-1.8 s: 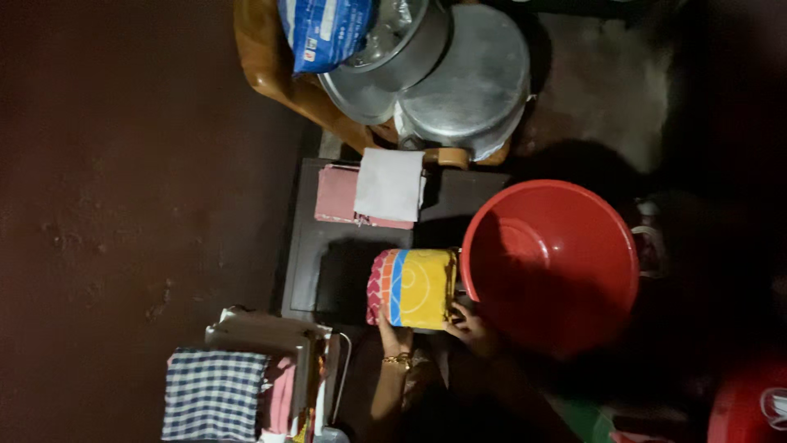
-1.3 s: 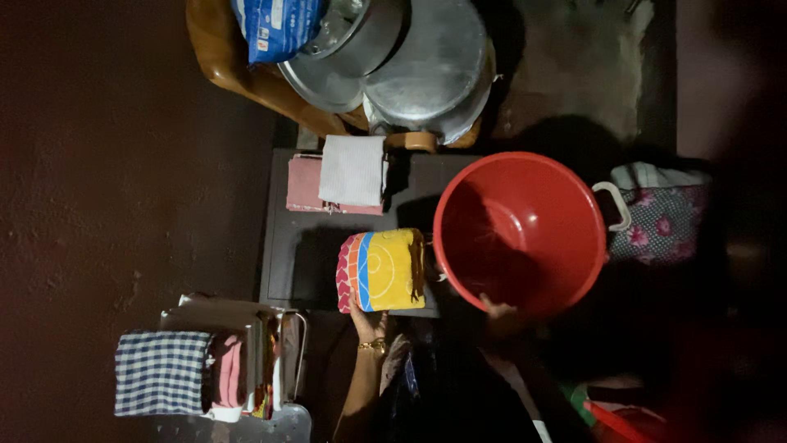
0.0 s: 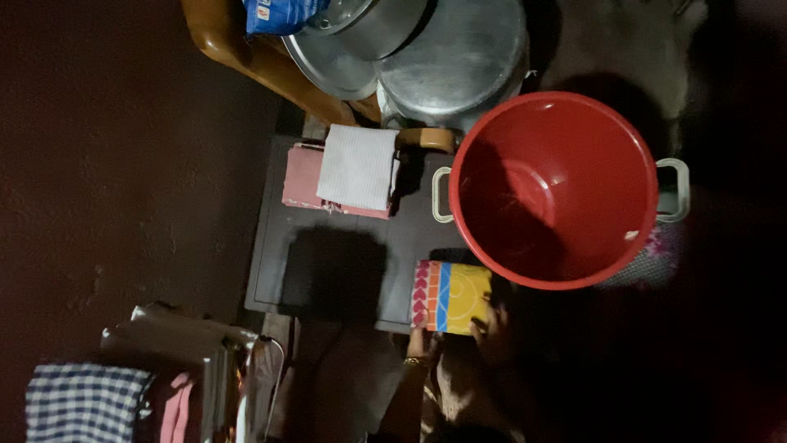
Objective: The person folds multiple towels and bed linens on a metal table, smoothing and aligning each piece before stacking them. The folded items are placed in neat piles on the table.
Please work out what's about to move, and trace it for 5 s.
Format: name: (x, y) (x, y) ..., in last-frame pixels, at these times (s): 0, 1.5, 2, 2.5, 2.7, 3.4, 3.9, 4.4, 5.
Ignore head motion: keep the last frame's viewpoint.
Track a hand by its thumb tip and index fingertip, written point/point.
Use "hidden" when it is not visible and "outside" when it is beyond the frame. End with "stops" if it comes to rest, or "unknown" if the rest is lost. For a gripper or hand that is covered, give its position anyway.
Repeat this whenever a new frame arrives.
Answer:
yellow patterned folded towel: (451, 298) (421, 285) stops
blue and white checked cloth: (86, 405) (86, 405) (168, 343) (151, 398) outside outside outside outside outside
left hand: (433, 313)/(430, 306) outside/(214, 431) (187, 377)/(176, 359) (150, 423)/(148, 400) outside outside outside outside outside
right hand: (468, 319)/(486, 296) (252, 372)/(240, 360) (192, 322)/(172, 280) (159, 382)/(151, 363) outside outside outside outside outside

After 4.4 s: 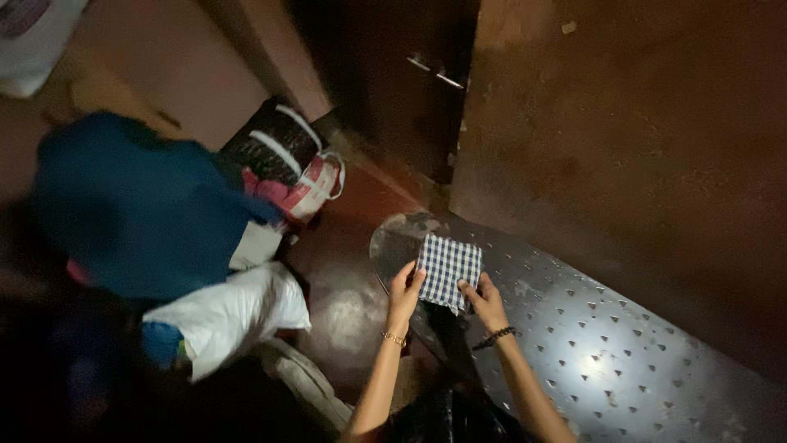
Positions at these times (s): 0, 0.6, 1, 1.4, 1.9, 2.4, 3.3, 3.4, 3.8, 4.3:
blue and white checked cloth: (448, 272) (448, 261) (448, 249) (460, 244) stops
left hand: (424, 269)/(422, 262) (424, 256)/(420, 238) (455, 275)/(453, 247) (557, 416)/(576, 384) outside outside outside outside outside outside
right hand: (462, 283)/(465, 280) (460, 270)/(477, 272) (476, 291)/(497, 290) (560, 402)/(579, 402) outside outside outside outside outside outside

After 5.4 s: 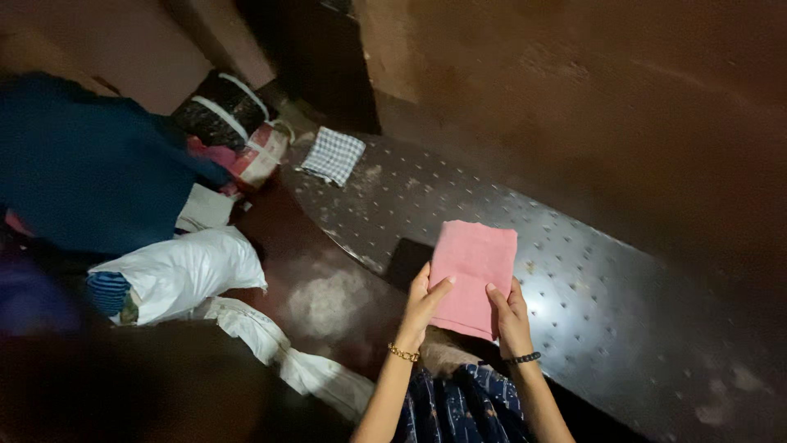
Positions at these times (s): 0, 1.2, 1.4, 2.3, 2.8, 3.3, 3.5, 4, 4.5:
bright pink folded towel: (472, 278) (424, 193) (423, 194) (416, 176) stops
left hand: (452, 279)/(451, 259) (420, 193)/(426, 167) (422, 192)/(430, 169) (483, 272)/(498, 241) outside/(668, 434) outside outside outside outside
right hand: (492, 287)/(492, 274) (423, 199)/(436, 177) (423, 200)/(438, 176) (496, 289)/(533, 286) outside outside outside outside outside

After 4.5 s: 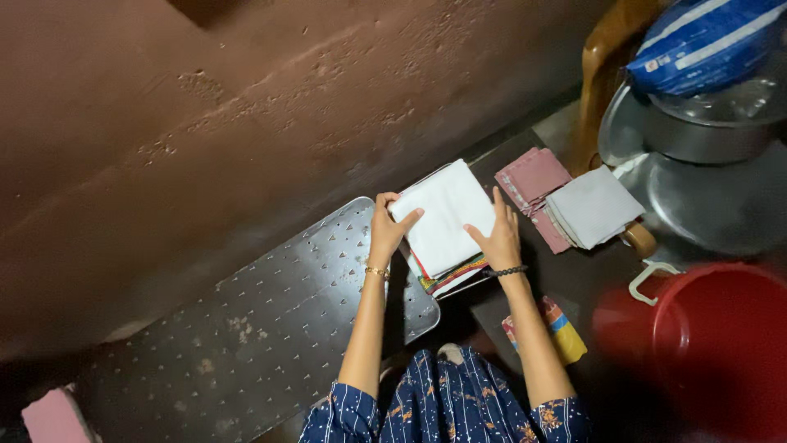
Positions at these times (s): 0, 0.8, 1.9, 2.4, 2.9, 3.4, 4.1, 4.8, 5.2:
plain white folded towel: (444, 217) (459, 221) (272, 366) (176, 404) (151, 378) (157, 383) (132, 370) stops
left hand: (420, 212)/(398, 201) (442, 245)/(432, 227) (242, 425)/(248, 411) outside (105, 433)/(112, 416) (122, 431)/(103, 419) (166, 430)/(132, 394) (378, 398)/(369, 348) (415, 339)/(402, 295)
right hand: (466, 228)/(498, 187) (492, 224)/(498, 202) (281, 374)/(283, 356) (186, 411)/(192, 391) (166, 382)/(167, 366) (180, 389)/(185, 358) (163, 413)/(173, 377) (386, 367)/(409, 340) (419, 319)/(442, 292)

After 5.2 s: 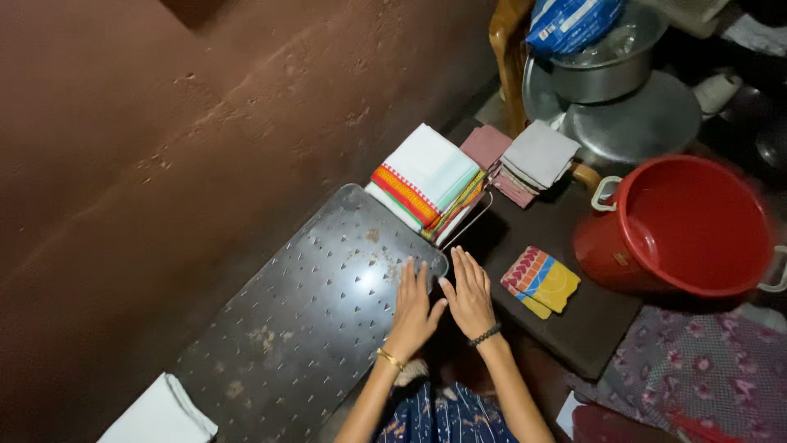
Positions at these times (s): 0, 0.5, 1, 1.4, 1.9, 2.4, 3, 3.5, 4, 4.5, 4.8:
white cloth with red-orange border: (425, 175) (428, 169) (430, 175) (439, 178) (450, 176) (403, 240) (305, 353) (253, 366) (244, 355) (232, 338) (224, 345)
left hand: (443, 302)/(421, 263) (410, 206)/(379, 194) (409, 192)/(394, 190) (439, 188)/(422, 186) (442, 191)/(421, 179) (385, 259)/(367, 251) (275, 394)/(270, 383) (216, 410)/(206, 402) (225, 398)/(187, 392) (233, 372)/(194, 356) (277, 351)/(252, 323)
right hand: (443, 281)/(457, 251) (442, 198)/(460, 167) (451, 183)/(472, 144) (462, 183)/(477, 156) (478, 170)/(481, 155) (425, 227)/(414, 215) (319, 340)/(309, 324) (269, 357)/(267, 342) (264, 346)/(262, 313) (276, 336)/(275, 296) (318, 318)/(322, 279)

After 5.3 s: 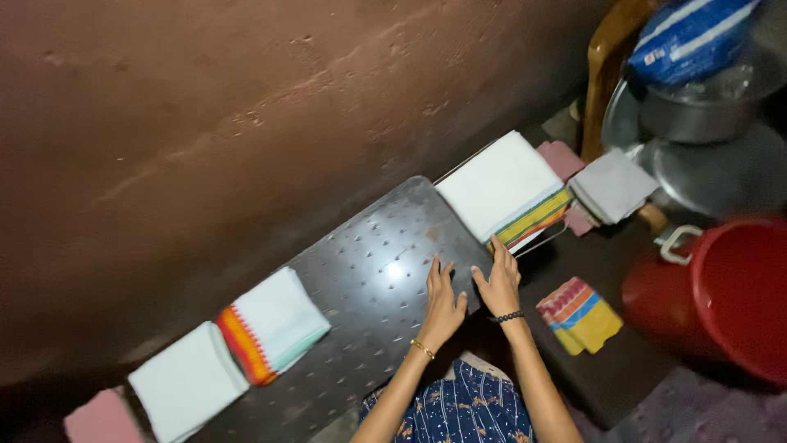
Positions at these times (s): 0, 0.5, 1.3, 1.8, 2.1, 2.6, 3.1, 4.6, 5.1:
white cloth with red-orange border: (273, 325) (273, 325) (273, 325) (273, 325) (273, 325) (273, 325) hidden (284, 329) (297, 322)
cream cloth with green-yellow border: (503, 191) (510, 194) (521, 192) (522, 193) (532, 190) (477, 215) (308, 324) (377, 260) (371, 266)
left hand: (463, 296)/(449, 264) (485, 219)/(453, 211) (512, 204)/(479, 194) (485, 186)/(459, 182) (521, 209)/(495, 200) (455, 240)/(437, 230) (274, 353)/(263, 344) (304, 329)/(289, 316) (291, 346)/(262, 346)
right hand: (473, 269)/(497, 236) (541, 202)/(570, 166) (553, 185)/(556, 175) (558, 184)/(560, 175) (573, 184)/(578, 175) (517, 206)/(520, 179) (343, 311)/(338, 292) (400, 259)/(408, 225) (319, 332)/(322, 288)

